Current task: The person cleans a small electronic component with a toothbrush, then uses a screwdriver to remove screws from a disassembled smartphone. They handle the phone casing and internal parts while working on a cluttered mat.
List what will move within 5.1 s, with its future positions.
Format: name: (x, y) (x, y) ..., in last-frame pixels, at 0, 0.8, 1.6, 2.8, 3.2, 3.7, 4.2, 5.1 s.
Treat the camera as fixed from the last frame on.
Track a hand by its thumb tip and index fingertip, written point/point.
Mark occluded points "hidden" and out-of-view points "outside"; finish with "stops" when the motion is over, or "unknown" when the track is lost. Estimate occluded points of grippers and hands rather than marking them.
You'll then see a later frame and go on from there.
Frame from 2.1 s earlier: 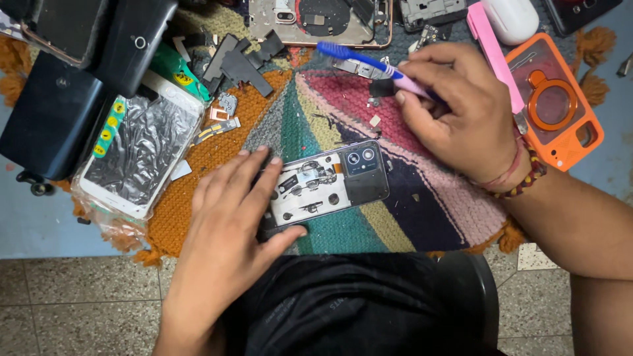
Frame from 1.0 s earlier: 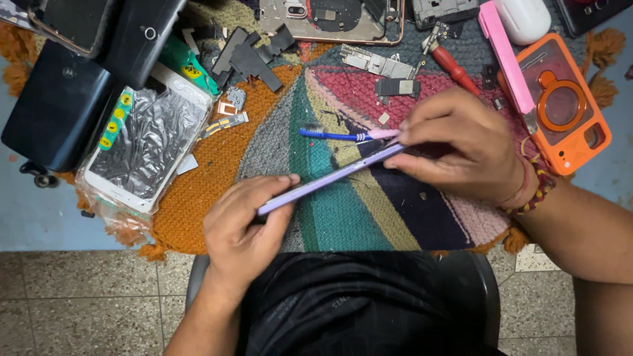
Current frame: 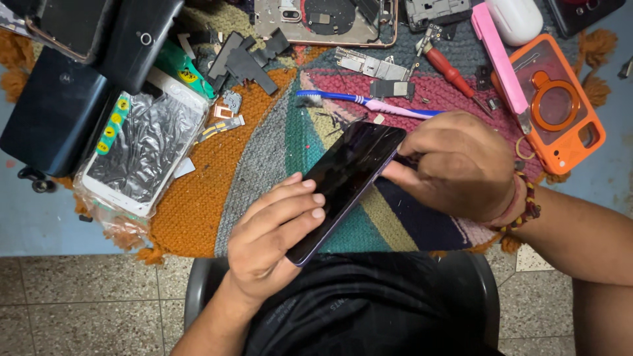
purple phone housing with camera lenses: (346, 198) (380, 200) (366, 157) (367, 165) (361, 173) (371, 176) (370, 175) (364, 185)
phone screen with silver backplate: (342, 186) (364, 192) (362, 166) (372, 171) (368, 177) (368, 175) (368, 173) (362, 183)
left hand: (324, 233)/(320, 213) (352, 254)/(360, 222) (357, 206)/(338, 161) (346, 209)/(345, 153) (344, 216)/(332, 178) (347, 212)/(347, 186) (349, 210)/(345, 187) (344, 217)/(341, 194)
right hand: (373, 171)/(423, 166) (394, 220)/(400, 215) (396, 161)/(430, 142) (404, 145)/(451, 115) (404, 145)/(433, 111) (408, 149)/(454, 120) (413, 143)/(461, 112) (405, 149)/(434, 131)

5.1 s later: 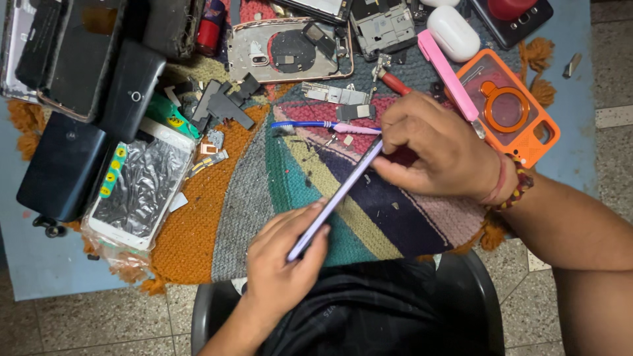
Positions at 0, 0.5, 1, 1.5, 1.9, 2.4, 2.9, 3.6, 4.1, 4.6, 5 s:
purple phone housing with camera lenses: (336, 199) (293, 188) (319, 204) (323, 209) (318, 202) (316, 200) (314, 196) (320, 197) (319, 198) (321, 196) (323, 190)
phone screen with silver backplate: (334, 198) (303, 197) (320, 212) (318, 212) (312, 206) (310, 203) (309, 200) (315, 202) (313, 203) (313, 201) (313, 193)
left hand: (323, 231)/(318, 210) (283, 206)/(262, 169) (318, 199)/(302, 148) (335, 227)/(307, 167) (304, 253)/(282, 186) (291, 250)/(278, 184) (290, 246)/(276, 182) (305, 243)/(291, 183) (304, 243)/(286, 175) (302, 241)/(285, 172) (303, 241)/(273, 165)
right hand: (369, 163)/(388, 145) (358, 225)/(343, 187) (361, 245)/(319, 176) (357, 234)/(329, 166) (352, 227)/(332, 153) (350, 221)/(331, 146) (347, 223)/(331, 145) (331, 235)/(305, 171) (331, 234)/(305, 181) (333, 235)/(305, 182) (339, 226)/(312, 204)

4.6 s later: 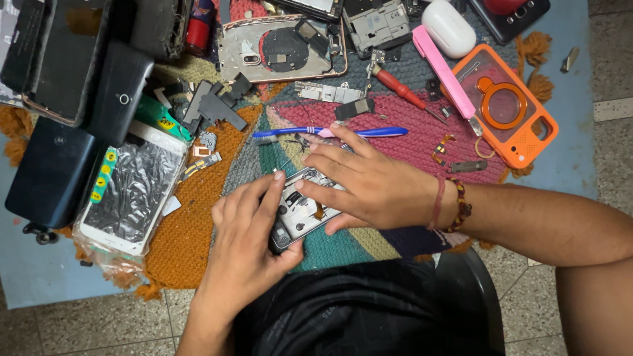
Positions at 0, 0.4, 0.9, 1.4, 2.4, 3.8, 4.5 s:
purple phone housing with camera lenses: (316, 198) (318, 192) (319, 188) (317, 190) (315, 190) (302, 200) (313, 213)
phone screen with silver backplate: (309, 204) (308, 196) (308, 193) (309, 193) (308, 194) (292, 200) (310, 211)
left hand: (299, 244)/(280, 175) (300, 244)/(267, 168) (302, 244)/(263, 165) (298, 246)/(266, 163) (293, 248)/(266, 163) (275, 238)/(202, 157) (296, 269)/(226, 171)
right hand: (329, 237)/(300, 185) (335, 229)/(307, 208) (336, 240)/(328, 229) (344, 236)/(345, 229) (352, 237)/(369, 228) (335, 244)/(323, 215) (346, 249)/(317, 170)

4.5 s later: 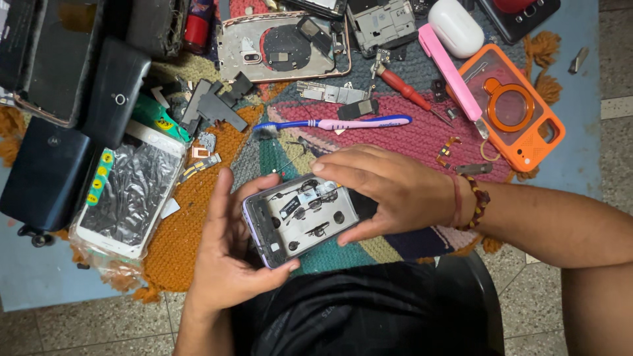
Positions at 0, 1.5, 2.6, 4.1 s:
purple phone housing with camera lenses: (315, 213) (384, 51) (377, 58) (366, 60)
phone screen with silver backplate: (312, 211) (323, 186) (315, 187) (306, 194)
left hand: (296, 269)/(226, 169) (298, 237)/(278, 174) (330, 229)/(320, 179) (313, 232)/(305, 183)
right hand: (348, 250)/(320, 170) (378, 103)/(416, 32) (360, 173)/(343, 153) (382, 105)/(387, 87)

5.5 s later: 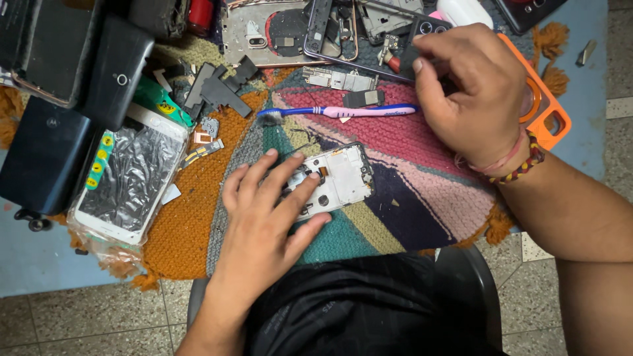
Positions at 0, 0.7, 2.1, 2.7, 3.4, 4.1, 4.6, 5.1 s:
purple phone housing with camera lenses: (380, 38) (360, 23) stops
red screwdriver: (396, 65) (396, 65) (433, 89) (394, 147) (387, 148) stops
left hand: (327, 221)/(315, 179) (271, 202)/(265, 185) (343, 217)/(332, 176) (351, 218)/(335, 164) unknown
right hand: (426, 65)/(423, 50) (494, 41)/(492, 23) (451, 119)/(436, 75) (384, 162)/(387, 155) (385, 164)/(387, 157) (384, 162)/(388, 156) (385, 159)/(391, 156) (385, 161)/(394, 158)

